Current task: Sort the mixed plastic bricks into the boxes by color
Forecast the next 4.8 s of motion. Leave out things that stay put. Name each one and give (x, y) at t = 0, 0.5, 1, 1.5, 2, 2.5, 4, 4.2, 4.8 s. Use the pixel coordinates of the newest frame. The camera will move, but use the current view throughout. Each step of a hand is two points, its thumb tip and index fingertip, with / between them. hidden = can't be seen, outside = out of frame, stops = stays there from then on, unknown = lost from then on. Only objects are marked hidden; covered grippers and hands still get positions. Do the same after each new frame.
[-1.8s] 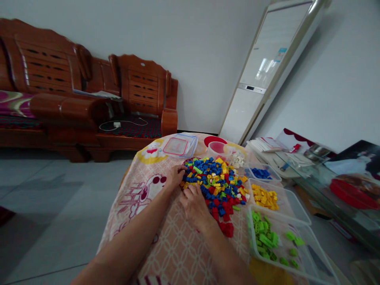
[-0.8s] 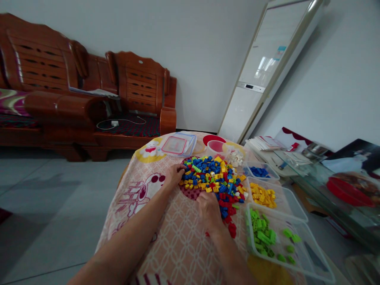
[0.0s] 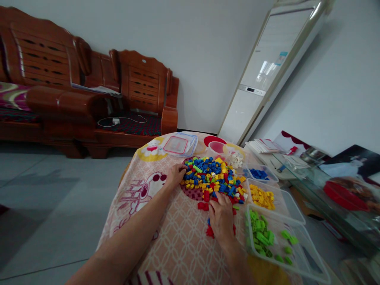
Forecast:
small yellow brick: hidden hidden (213, 185) (231, 184) hidden hidden hidden hidden hidden
right hand: (213, 205)/(208, 203) (220, 184)/(215, 182) (212, 186)/(213, 185) (230, 184)/(232, 182) (239, 187)/(241, 179) (227, 187)/(228, 181) (215, 187)/(214, 179) (216, 187)/(215, 180) (226, 185)/(226, 177)

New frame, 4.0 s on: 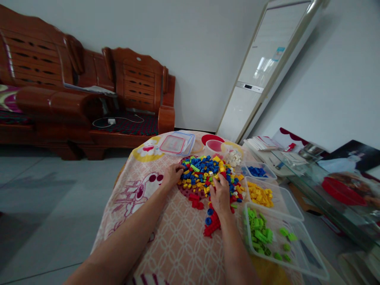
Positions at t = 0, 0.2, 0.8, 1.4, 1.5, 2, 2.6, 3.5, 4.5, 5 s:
small yellow brick: hidden hidden hidden hidden hidden hidden hidden (208, 191) (219, 184) hidden
right hand: (213, 186)/(212, 178) (214, 186)/(213, 179) (224, 184)/(224, 176) (219, 184)/(219, 176) (215, 185)/(215, 178) (218, 184)/(218, 177) (232, 186)/(232, 179) (208, 191)/(207, 189) (222, 187)/(219, 183) (244, 187)/(248, 179)

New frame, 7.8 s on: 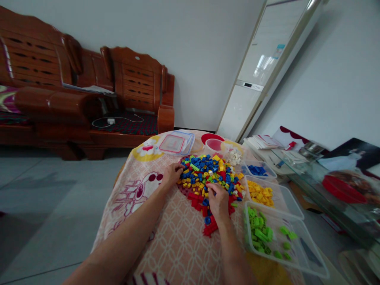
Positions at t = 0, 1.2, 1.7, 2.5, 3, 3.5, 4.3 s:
small blue brick: hidden hidden hidden (204, 188) (237, 175) hidden hidden
left hand: (181, 170)/(184, 168) (184, 171)/(186, 170) (188, 169)/(192, 168) (189, 176)/(195, 172) stops
right hand: (211, 190)/(205, 186) (227, 185)/(223, 180) (217, 187)/(212, 183) (204, 190)/(201, 185) (237, 175)/(239, 171) (232, 181)/(230, 177) (201, 189)/(196, 184)

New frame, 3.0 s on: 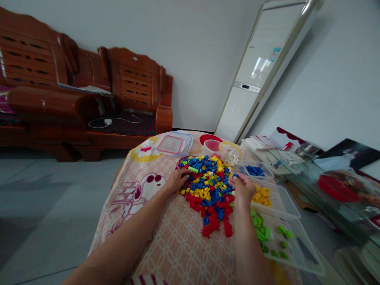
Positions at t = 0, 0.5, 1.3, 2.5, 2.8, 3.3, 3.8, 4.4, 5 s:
small blue brick: hidden hidden hidden (192, 189) (199, 187) (240, 168) hidden hidden hidden
small blue brick: hidden hidden hidden hidden hidden hidden hidden (196, 187) (209, 181)
right hand: (236, 176)/(237, 172) (231, 182)/(229, 178) (200, 190)/(195, 185) (194, 193)/(190, 188) (201, 189)/(196, 184) (238, 170)/(245, 166) (209, 183)/(204, 179) (197, 189)/(193, 182) (211, 184)/(209, 178)

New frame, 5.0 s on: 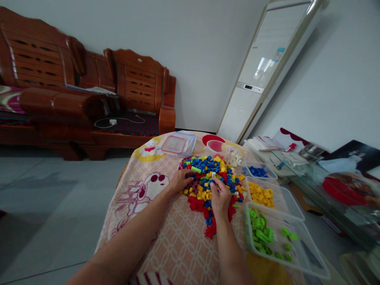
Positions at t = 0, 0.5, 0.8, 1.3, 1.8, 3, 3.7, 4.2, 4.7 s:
small blue brick: (212, 181) (252, 169) hidden hidden hidden hidden hidden hidden hidden
left hand: (192, 178)/(196, 173) (192, 178)/(196, 173) (193, 181)/(197, 174) (185, 170)/(189, 168) stops
right hand: (214, 184)/(212, 178) (246, 168)/(256, 164) (218, 182)/(215, 176) (199, 187)/(192, 179) (200, 187)/(194, 184) (189, 187)/(183, 186) (201, 184)/(196, 180) (222, 180)/(222, 178) (231, 181)/(230, 177)

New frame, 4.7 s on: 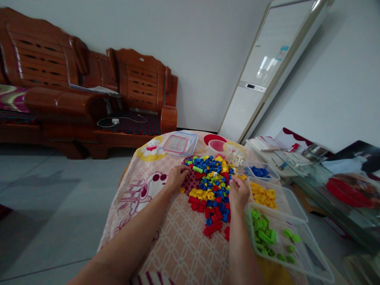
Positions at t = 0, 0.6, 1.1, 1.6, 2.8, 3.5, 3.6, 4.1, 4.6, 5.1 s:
small blue brick: hidden (199, 190) (216, 181) hidden hidden hidden hidden hidden hidden hidden
right hand: (232, 182)/(231, 177) (200, 190)/(195, 187) (218, 182)/(217, 179) (246, 169)/(252, 164) (205, 221)/(207, 202) (206, 208)/(208, 204) (207, 207)/(209, 206) (215, 205)/(212, 204) (202, 215)/(203, 206) (215, 205)/(214, 199)

